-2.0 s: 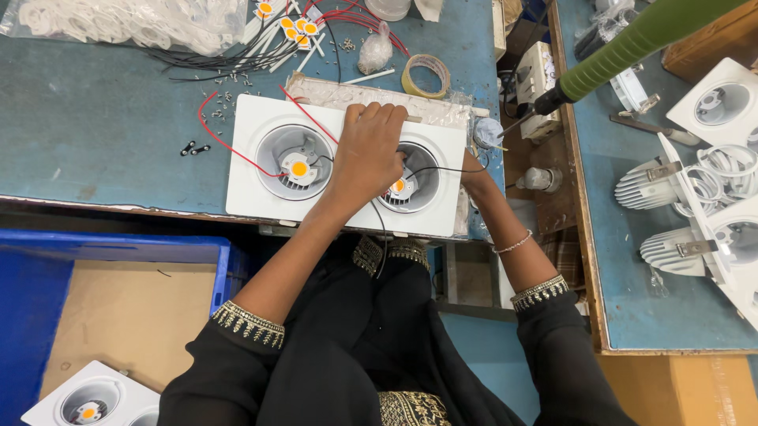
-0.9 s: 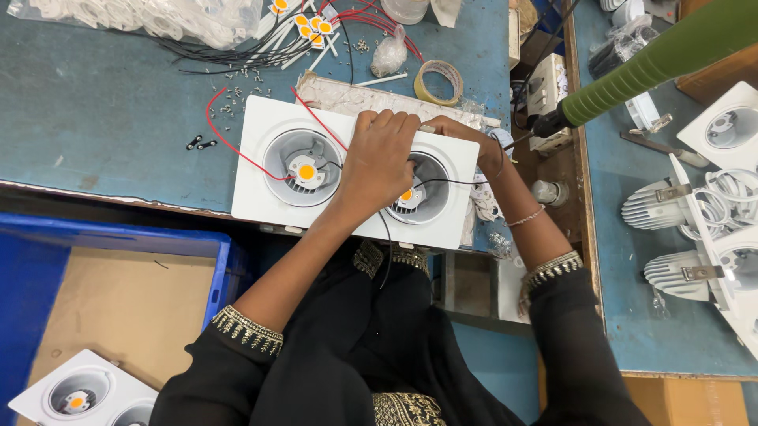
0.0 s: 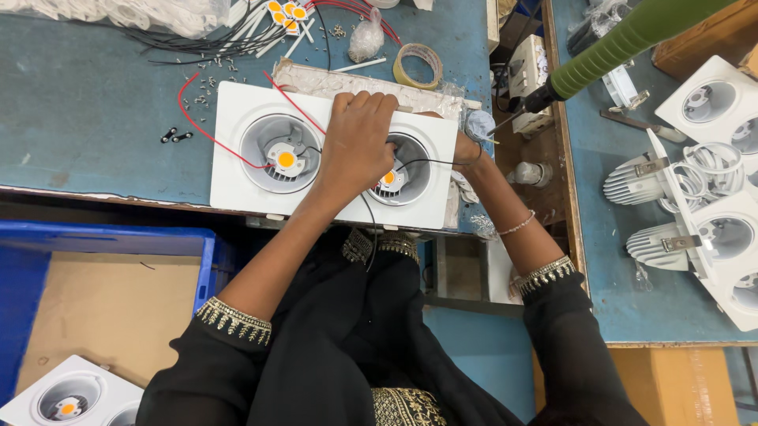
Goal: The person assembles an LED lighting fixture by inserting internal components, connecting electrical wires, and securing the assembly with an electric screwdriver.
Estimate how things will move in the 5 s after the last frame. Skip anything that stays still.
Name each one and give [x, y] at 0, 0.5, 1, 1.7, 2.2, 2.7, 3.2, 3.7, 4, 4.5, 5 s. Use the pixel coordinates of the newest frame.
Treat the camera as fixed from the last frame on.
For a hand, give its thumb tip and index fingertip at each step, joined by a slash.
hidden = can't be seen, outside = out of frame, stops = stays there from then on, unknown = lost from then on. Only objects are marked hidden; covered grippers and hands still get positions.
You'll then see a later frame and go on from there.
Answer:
white twin LED downlight fixture with wires: [334, 156] [327, 141] [345, 143] [341, 143] [335, 147] [328, 152] [331, 155] [340, 152] [343, 149] stops
left hand: [391, 146]/[392, 115] [384, 136]/[385, 99] [393, 135]/[393, 108] [393, 123]/[387, 109] unknown
right hand: [425, 142]/[397, 128] [450, 176]/[447, 173] [413, 157]/[402, 141] [407, 154]/[395, 144] [437, 158]/[438, 153] [404, 235]/[405, 234] [403, 222]/[407, 220] [440, 270]/[435, 278] [411, 158]/[422, 158] [400, 152]/[410, 159] [397, 151]/[407, 159]

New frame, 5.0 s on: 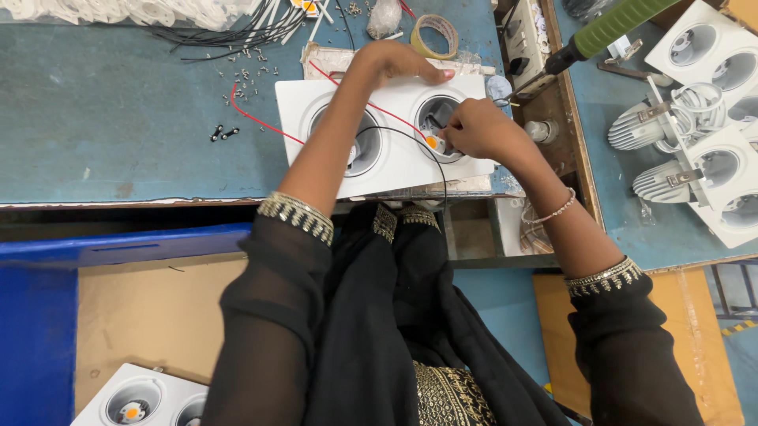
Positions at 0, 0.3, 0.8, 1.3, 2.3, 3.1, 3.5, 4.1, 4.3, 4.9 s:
thin dark metal tool: [437, 124] [433, 123] [433, 122] [434, 123] hidden [445, 128] [464, 133] hidden hidden hidden
left hand: [452, 82]/[433, 78] [450, 92]/[434, 93] [441, 100]/[411, 86] [445, 95]/[415, 72] [446, 99]/[421, 69] [448, 101]/[417, 72] [443, 104]/[418, 92] [427, 116]/[420, 89] [427, 115]/[420, 87] [431, 110]/[423, 87]
right hand: [441, 135]/[451, 142] [436, 137]/[448, 145] [435, 135]/[449, 145] [435, 135]/[448, 145] [434, 129]/[442, 130] [453, 139]/[457, 145] [475, 140]/[483, 145] [435, 203]/[439, 205] [425, 192]/[435, 181] [455, 178]/[458, 146]

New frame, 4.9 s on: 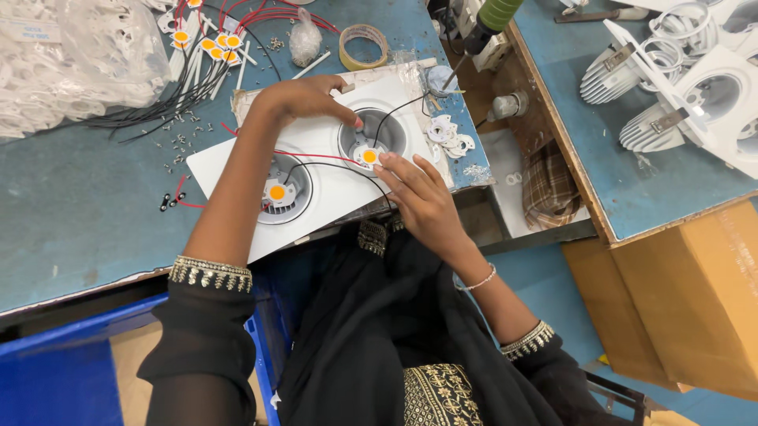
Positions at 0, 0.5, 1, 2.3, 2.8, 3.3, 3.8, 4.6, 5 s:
left hand: [357, 128]/[351, 104] [366, 110]/[359, 99] [353, 75]/[347, 93] [358, 107]/[356, 110] [354, 106]/[355, 109] [349, 112]/[355, 112] [340, 102]/[340, 108] [340, 107]/[341, 112] [335, 108]/[342, 112]
right hand: [390, 194]/[375, 164] [432, 78]/[419, 80] [415, 52]/[410, 12] [370, 144]/[376, 137] [369, 141]/[373, 138] [378, 137]/[381, 134] [379, 137]/[389, 138] [369, 148]/[370, 142] [361, 146]/[365, 142]

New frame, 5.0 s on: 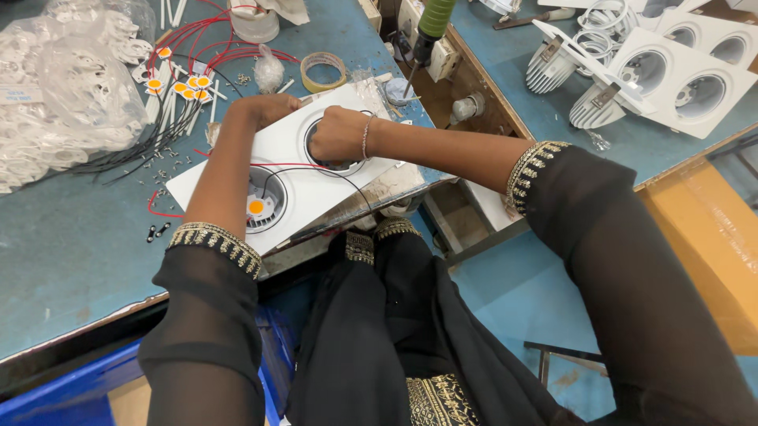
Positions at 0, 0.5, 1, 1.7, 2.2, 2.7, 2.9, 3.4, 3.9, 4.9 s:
white twin LED downlight fixture with wires: [290, 169] [284, 177] [286, 171] [286, 175] [283, 173] [279, 169] [277, 172] [279, 185] [303, 179] [295, 178]
left hand: [308, 127]/[316, 130] [304, 124]/[307, 133] [306, 120]/[310, 129] [304, 109]/[307, 112] [274, 68]/[278, 73] [182, 32]/[186, 37] [184, 32]/[186, 35] [273, 74]/[275, 77] [320, 109]/[302, 129] [307, 106]/[312, 108]
right hand: [334, 152]/[337, 147] [331, 149]/[336, 150] [334, 143]/[335, 142] [334, 135]/[336, 121] [324, 145]/[333, 141] [330, 149]/[330, 145] [326, 155]/[330, 151] [293, 183]/[295, 177] [342, 113]/[343, 124] [329, 145]/[341, 156]

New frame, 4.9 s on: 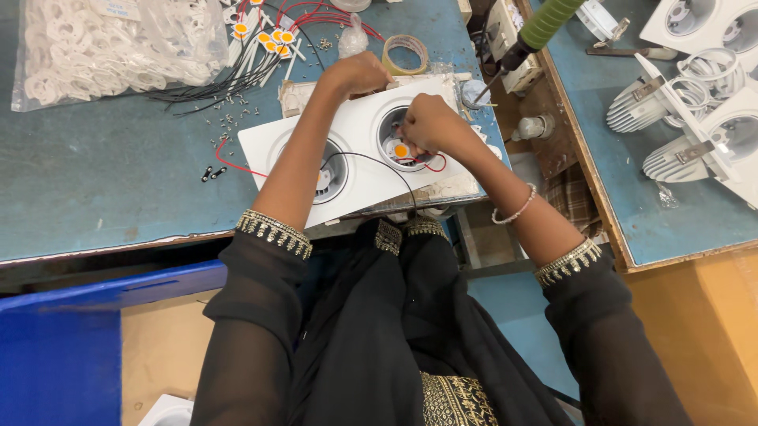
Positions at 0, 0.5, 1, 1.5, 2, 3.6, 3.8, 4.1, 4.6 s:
white twin LED downlight fixture with wires: [355, 154] [355, 150] [354, 143] [351, 140] [346, 138] [349, 149] stops
white insulating sleeve tube: hidden hidden hidden hidden hidden hidden outside [436, 54] [460, 63]
left hand: [384, 84]/[387, 88] [381, 92]/[388, 91] [373, 94]/[386, 88] [376, 99]/[378, 99] [365, 80]/[360, 56] [284, 56]/[269, 45] [341, 3]/[334, 18] [418, 52]/[403, 70] [398, 82]/[397, 70]
right hand: [402, 131]/[411, 144] [397, 127]/[404, 127] [398, 129]/[397, 122] [396, 120]/[391, 114] [403, 106]/[414, 105] [450, 121]/[463, 101] [446, 94]/[446, 80] [437, 83]/[428, 92] [451, 95]/[444, 101]

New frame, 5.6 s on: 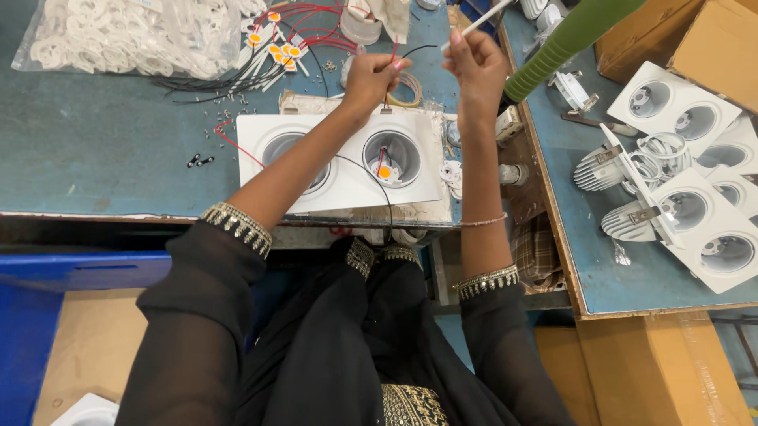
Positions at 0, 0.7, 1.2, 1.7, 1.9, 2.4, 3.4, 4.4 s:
white insulating sleeve tube: [480, 21] [457, 36] [462, 32] [449, 30] [457, 28] [461, 24] [481, 28] [402, 97]
left hand: [404, 62]/[409, 64] [419, 53]/[414, 63] [421, 59]/[413, 62] [424, 66]/[418, 72] [424, 65]/[422, 74] [425, 68]/[421, 77] [437, 82]/[422, 86] [372, 113]/[365, 113]
right hand: [457, 36]/[453, 44] [454, 36]/[449, 38] [445, 33]/[442, 43] [429, 40]/[436, 50] [437, 37]/[437, 43] [439, 34]/[443, 47] [441, 61]/[440, 60] [407, 134]/[392, 128]

